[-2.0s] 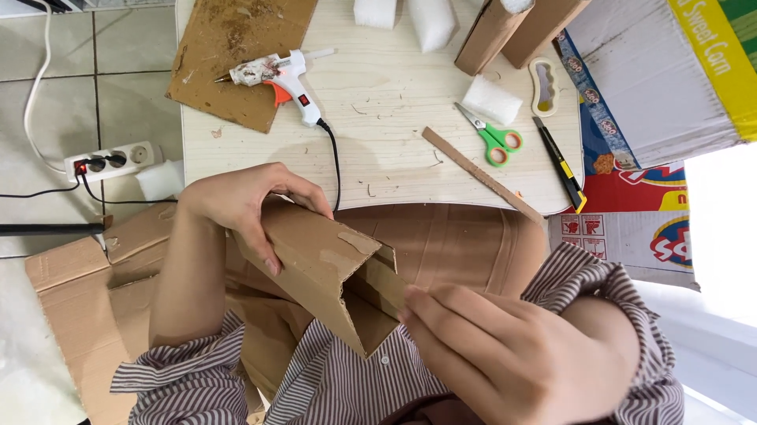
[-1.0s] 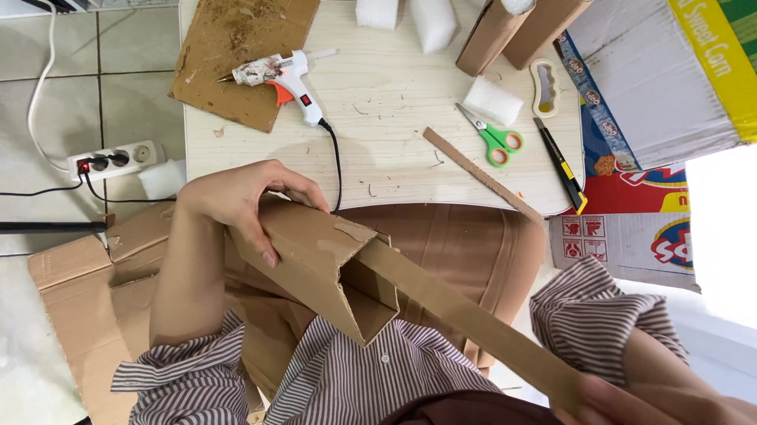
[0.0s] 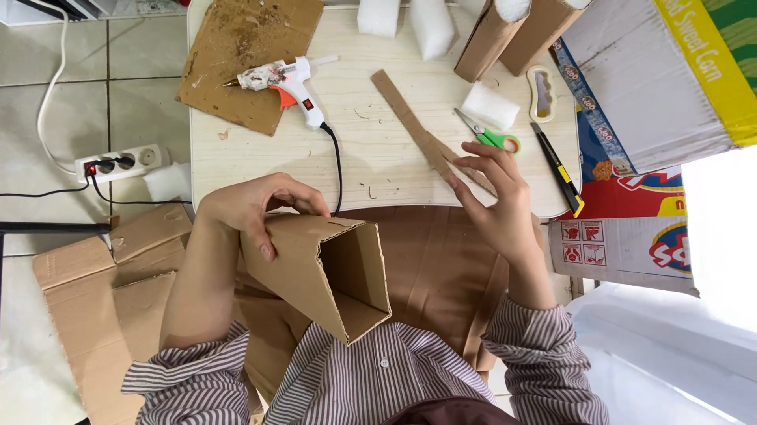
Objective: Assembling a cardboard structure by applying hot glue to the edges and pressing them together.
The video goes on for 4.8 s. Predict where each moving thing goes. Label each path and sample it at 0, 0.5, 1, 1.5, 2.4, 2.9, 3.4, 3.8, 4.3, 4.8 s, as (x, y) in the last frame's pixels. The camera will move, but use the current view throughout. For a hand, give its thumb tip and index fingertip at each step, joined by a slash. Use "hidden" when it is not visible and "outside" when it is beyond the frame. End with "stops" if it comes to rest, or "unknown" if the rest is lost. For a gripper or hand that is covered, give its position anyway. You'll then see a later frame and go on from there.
rectangular cardboard tube: (312, 272) (321, 266) (341, 276) (345, 275) (338, 274) (332, 279) (323, 237) (332, 201) (336, 194) (330, 206)
left hand: (271, 261)/(326, 223) (294, 259)/(335, 217) (318, 288)/(357, 211) (319, 295)/(360, 225) (346, 317)/(388, 263) (346, 321)/(398, 272) (331, 249)/(372, 233) (362, 231)/(386, 230) (378, 244)/(393, 236) (373, 241)/(386, 237)
right hand: (452, 177)/(457, 163) (419, 239)/(407, 219) (410, 222)/(403, 213) (407, 225)/(391, 219) (403, 328)/(414, 240) (405, 325)/(420, 259) (412, 305)/(433, 269) (423, 288)/(434, 274) (410, 283)/(429, 267) (392, 278)/(410, 255)

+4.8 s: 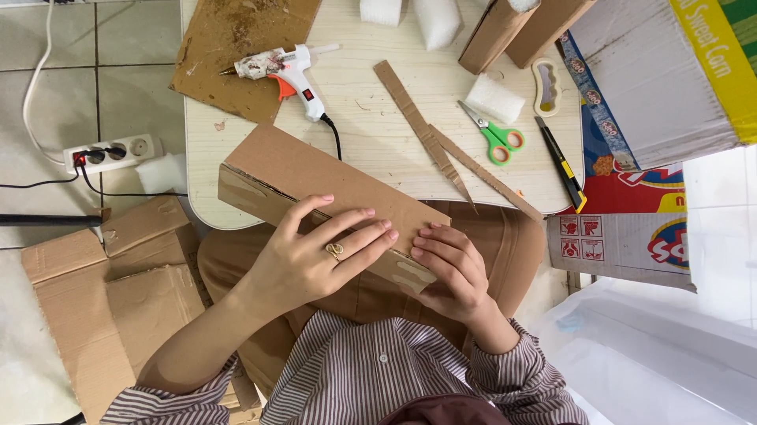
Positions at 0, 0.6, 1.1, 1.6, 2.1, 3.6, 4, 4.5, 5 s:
rectangular cardboard tube: (331, 202) (328, 215) (324, 222) (323, 223) (322, 224) (321, 212) (316, 198) (314, 200) (311, 205)
left hand: (376, 239)/(389, 235) (369, 244)/(382, 229) (361, 247)/(379, 230) (350, 269)/(377, 233) (349, 272)/(377, 234) (362, 243)/(378, 229) (365, 230)/(380, 228) (361, 231)/(376, 230) (354, 230)/(365, 223)
right hand: (393, 275)/(412, 252) (392, 272)/(407, 246) (394, 272)/(395, 248) (389, 277)/(394, 252) (390, 280)/(397, 255) (379, 286)/(405, 232) (394, 243)/(394, 244) (399, 251)/(400, 246) (414, 275)/(439, 227)

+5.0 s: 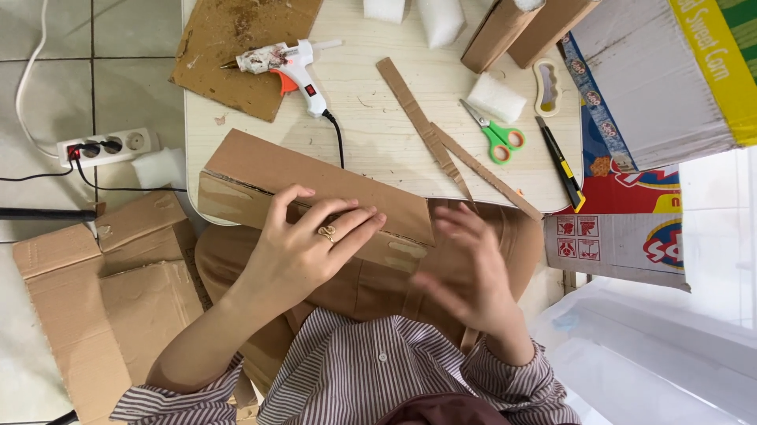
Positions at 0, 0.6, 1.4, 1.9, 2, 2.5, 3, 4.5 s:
rectangular cardboard tube: (317, 201) (320, 197) (309, 222) (365, 295) (366, 294) (367, 309) (365, 301) (343, 220)
left hand: (359, 226)/(371, 219) (368, 233)/(375, 235) (362, 262)/(360, 231) (353, 329)/(342, 263) (346, 335)/(340, 266) (332, 348)/(338, 277) (342, 343)/(345, 269) (359, 254)/(343, 209)
right hand: (418, 273)/(444, 224) (426, 280)/(454, 259) (417, 254)/(425, 245) (451, 272)/(436, 250) (449, 272)/(435, 252) (447, 276)/(436, 264) (452, 286)/(435, 283) (477, 249)/(457, 262)

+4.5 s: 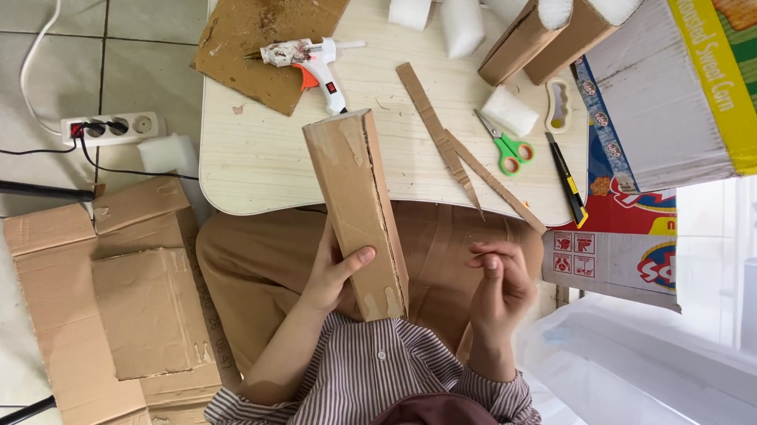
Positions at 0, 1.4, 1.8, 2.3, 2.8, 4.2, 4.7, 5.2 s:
rectangular cardboard tube: (358, 216) (413, 258) (408, 270) (407, 285) (405, 288) (407, 291) (397, 310) (373, 296)
left hand: (372, 251)/(358, 206) (396, 266)/(383, 196) (395, 238)/(397, 186) (414, 259)/(414, 215) (418, 275)/(414, 223) (398, 295)/(400, 264) (403, 289)/(401, 244) (352, 230)/(362, 189)
right hand: (490, 255)/(468, 266) (429, 246)/(434, 232) (425, 240)/(417, 226) (420, 224)/(418, 215) (432, 236)/(421, 222) (441, 284)/(437, 220) (432, 268)/(407, 215) (385, 191)/(370, 193)

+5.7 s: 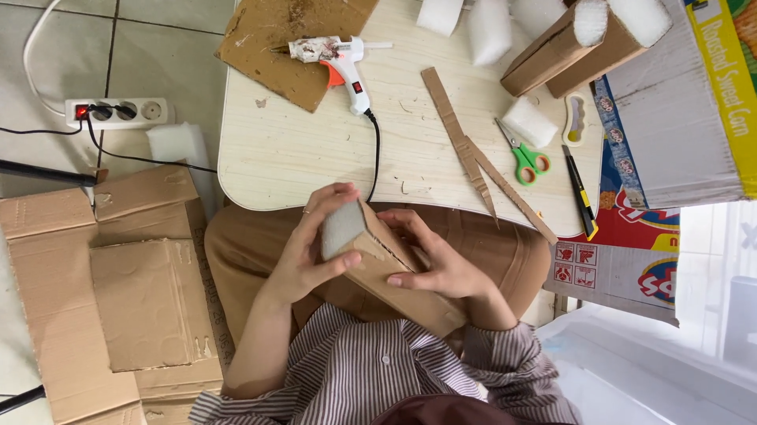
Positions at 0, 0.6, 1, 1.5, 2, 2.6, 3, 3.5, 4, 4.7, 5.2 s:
rectangular cardboard tube: (390, 272) (424, 281) (424, 283) (407, 271) (359, 274) (348, 270) (354, 270) (364, 274) stops
white hot glue gun: (338, 60) (338, 60) (338, 60) (338, 60) (338, 60) (430, 90) (440, 288) (442, 298) (446, 299) (440, 309) (457, 305)
left hand: (362, 259)/(360, 203) (387, 274)/(390, 254) (386, 268)/(385, 256) (360, 262)/(357, 251) (304, 271)/(304, 251) (305, 265)/(306, 248) (332, 284)/(329, 267) (343, 289)/(342, 273) stops
right hand: (390, 282)/(381, 211) (418, 294)/(400, 236) (416, 294)/(400, 237) (424, 268)/(408, 217) (352, 95)/(372, 79) (431, 133)/(418, 112) (453, 309)/(445, 287) (452, 318)/(448, 289) (459, 320)/(453, 304) (444, 328)/(447, 302) (462, 326)/(459, 300)

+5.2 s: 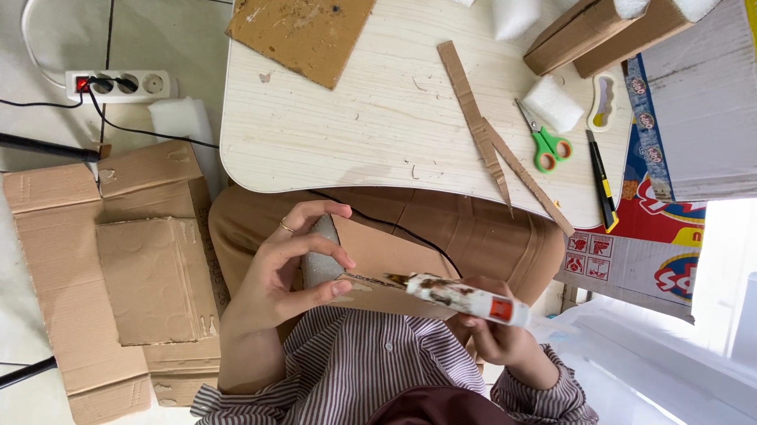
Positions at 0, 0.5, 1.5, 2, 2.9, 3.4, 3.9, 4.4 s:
right hand: (471, 321)/(469, 294) (469, 324)/(464, 287) (476, 323)/(467, 294) (473, 325)/(465, 296) (462, 319)/(453, 288) (470, 324)/(463, 298) (466, 323)/(455, 294) (471, 327)/(464, 290)

